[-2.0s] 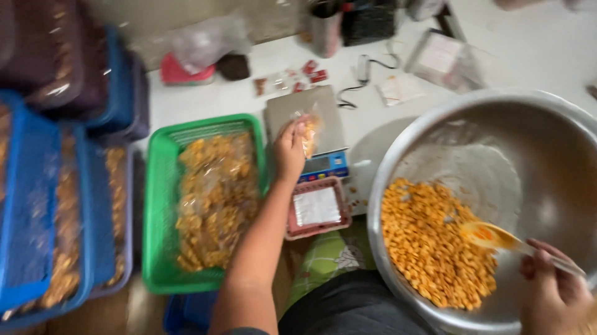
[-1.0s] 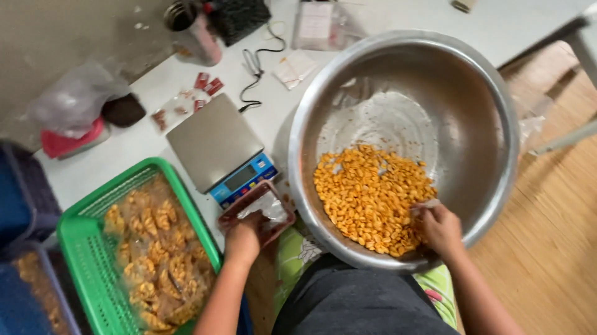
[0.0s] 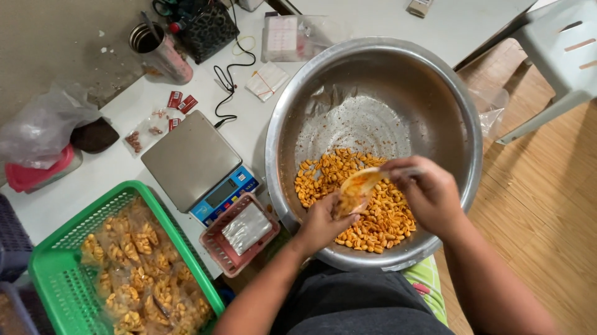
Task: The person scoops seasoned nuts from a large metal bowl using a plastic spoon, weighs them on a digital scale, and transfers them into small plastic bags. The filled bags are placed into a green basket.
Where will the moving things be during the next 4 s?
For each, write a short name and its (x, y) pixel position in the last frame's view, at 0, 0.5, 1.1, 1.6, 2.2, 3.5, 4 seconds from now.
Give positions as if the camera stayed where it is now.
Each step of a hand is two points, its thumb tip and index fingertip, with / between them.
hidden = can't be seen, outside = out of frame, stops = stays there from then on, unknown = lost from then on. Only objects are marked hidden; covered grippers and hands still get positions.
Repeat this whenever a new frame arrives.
white plastic spoon: (378, 176) (379, 192) (379, 180) (379, 176) (376, 171) (406, 152) (383, 160)
small clear bag of nuts: (348, 204) (230, 171) (198, 171) (198, 171) (198, 171) (100, 245) hidden
small clear bag of nuts: hidden hidden (240, 221) (234, 207) (341, 199) (180, 159) (180, 159)
left hand: (363, 223)/(353, 201) (232, 166)/(242, 169) (242, 243)/(243, 228) (233, 206)/(238, 205) (352, 209)/(348, 188) (126, 237)/(118, 232) (230, 215)/(223, 205)
right hand: (393, 170)/(385, 165) (385, 194)/(379, 198) (394, 173)/(385, 174) (394, 168)/(387, 167) (400, 182)/(384, 175) (431, 145)/(421, 142) (398, 165)/(390, 160)

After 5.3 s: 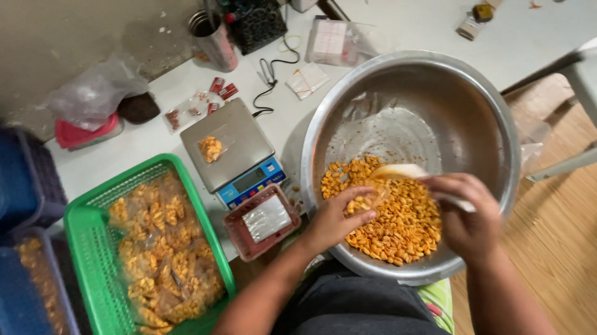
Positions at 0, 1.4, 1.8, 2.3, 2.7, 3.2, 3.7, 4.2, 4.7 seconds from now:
white plastic spoon: (417, 177) (418, 171) (380, 189) (388, 192) (419, 167) (420, 166) (441, 189) (427, 185) (440, 180)
small clear bag of nuts: (364, 200) (223, 152) (223, 152) (223, 152) (223, 152) (223, 152) (243, 158) (272, 166) (383, 208)
small clear bag of nuts: hidden hidden (260, 209) (239, 192) (360, 203) (372, 204) (227, 134) stops
left hand: (369, 212)/(373, 195) (164, 203)/(138, 196) (272, 228)/(265, 210) (250, 189)/(253, 185) (369, 214)/(367, 208) (379, 215)/(384, 196) (231, 132)/(234, 126) (275, 175)/(264, 164) (392, 228)/(391, 192)
right hand: (448, 195)/(428, 190) (443, 167)/(443, 167) (394, 190)/(386, 197) (400, 186)/(393, 192) (437, 166)/(424, 164) (443, 160)/(431, 159) (460, 187)/(451, 185) (448, 182)/(440, 178) (463, 181)/(453, 172)

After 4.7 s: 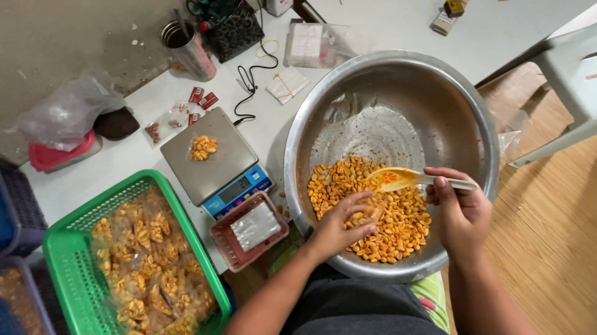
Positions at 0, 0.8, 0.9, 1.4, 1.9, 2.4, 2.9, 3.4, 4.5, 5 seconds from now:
white plastic spoon: (417, 179) (446, 179) (447, 180) (446, 183) (443, 183) (444, 180) (439, 166) (438, 164) (389, 200) (407, 169)
small clear bag of nuts: (365, 210) (212, 164) (192, 157) (192, 157) (192, 157) (192, 157) (192, 168) (193, 178) hidden hidden
small clear bag of nuts: (203, 147) (211, 135) (212, 133) (346, 202) (355, 213) (184, 143) (191, 149) stops
small clear bag of nuts: hidden hidden hidden hidden hidden hidden hidden hidden (249, 216) (350, 207)
left hand: (375, 229)/(373, 193) (228, 147)/(199, 130) (227, 140)/(210, 129) (338, 196)/(339, 182) (344, 193)/(355, 196) (192, 141)/(193, 134) (225, 152)/(225, 150) (189, 166)/(192, 164) (246, 217)/(246, 212) (350, 216)/(351, 207)
right hand: (438, 178)/(429, 170) (467, 177)/(461, 172) (468, 179)/(461, 175) (468, 181)/(459, 177) (464, 180)/(455, 176) (465, 175)/(457, 173) (464, 162)/(456, 157) (449, 154)/(444, 151) (402, 193)/(398, 199) (425, 163)/(417, 162)

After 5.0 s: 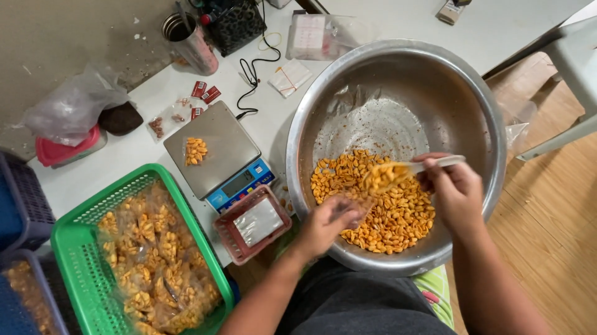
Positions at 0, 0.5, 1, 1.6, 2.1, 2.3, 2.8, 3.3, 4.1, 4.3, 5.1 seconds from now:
white plastic spoon: (410, 168) (426, 168) (429, 177) (401, 175) (402, 188) (375, 207) (380, 187) (393, 170) (438, 172) (438, 180) (426, 182)
small clear bag of nuts: (196, 150) (196, 150) (190, 142) (164, 244) hidden hidden hidden hidden hidden hidden hidden
small clear bag of nuts: (353, 207) (356, 209) (276, 186) (205, 165) (205, 165) (205, 165) (205, 165) (205, 165) (205, 165) (205, 165) (305, 190)
small clear bag of nuts: hidden hidden hidden hidden hidden (256, 213) (260, 214) (343, 200) (283, 152) (199, 131) (197, 144)
left hand: (352, 216)/(353, 207) (357, 208)/(365, 204) (232, 153)/(199, 137) (180, 245)/(165, 235) (257, 222)/(259, 211) (266, 229)/(261, 215) (256, 221)/(259, 207) (340, 209)/(339, 204) (270, 153)/(279, 157) (201, 133)/(206, 128) (299, 181)/(300, 171)
right hand: (429, 163)/(420, 161) (449, 178)/(436, 173) (448, 177)/(443, 173) (418, 173)/(411, 169) (414, 188)/(408, 184) (385, 199)/(379, 203) (394, 180)/(385, 180) (411, 165)/(403, 164) (456, 176)/(448, 170) (456, 181)/(449, 177) (443, 181)/(437, 178)

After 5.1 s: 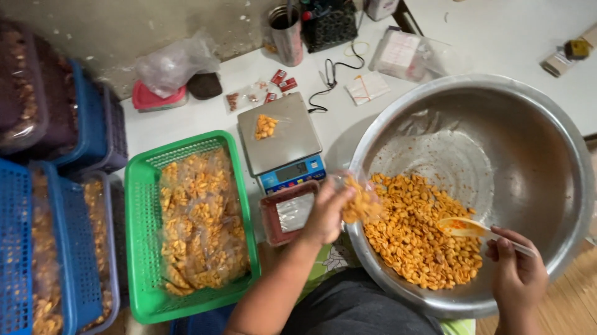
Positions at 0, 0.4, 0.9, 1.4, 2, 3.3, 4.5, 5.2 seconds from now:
white plastic spoon: (483, 233) (492, 243) (490, 243) (487, 246) (440, 247) (514, 228) (495, 224) (512, 219)
small clear bag of nuts: (359, 200) (398, 227) (402, 228) (406, 237) (282, 135) stops
small clear bag of nuts: hidden hidden hidden hidden hidden (337, 182) (427, 230) (427, 220)
left hand: (352, 189)/(355, 180) (393, 211)/(401, 205) (404, 221)/(416, 205) (396, 207)/(419, 217) (294, 144)/(276, 124) (338, 184)/(347, 182) (405, 213)/(415, 210) (414, 224)/(422, 211)
right hand: (505, 238)/(497, 232) (512, 250)/(505, 243) (508, 250)/(502, 243) (504, 253)/(499, 245) (455, 247)/(446, 244) (544, 231)/(535, 224) (518, 228)/(508, 221) (539, 231)/(534, 221)

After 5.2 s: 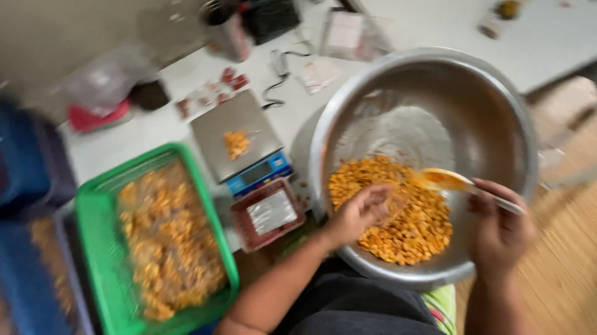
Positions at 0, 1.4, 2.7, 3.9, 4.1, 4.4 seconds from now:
white plastic spoon: (465, 186) (444, 175) (399, 199) (466, 197) (465, 187) (447, 181)
small clear bag of nuts: (390, 200) (217, 132) (217, 132) (232, 141) (236, 152) hidden
small clear bag of nuts: hidden hidden (374, 216) (207, 142) stops
left hand: (379, 206)/(385, 191) (220, 207)/(209, 201) (381, 232)/(382, 219) (252, 143)/(224, 124) (218, 149)/(200, 139) (123, 228)/(124, 220)
right hand: (489, 193)/(483, 185) (463, 167)/(457, 170) (426, 199)/(412, 194) (488, 192)/(479, 189) (485, 180)/(478, 178) (459, 171)/(468, 184)

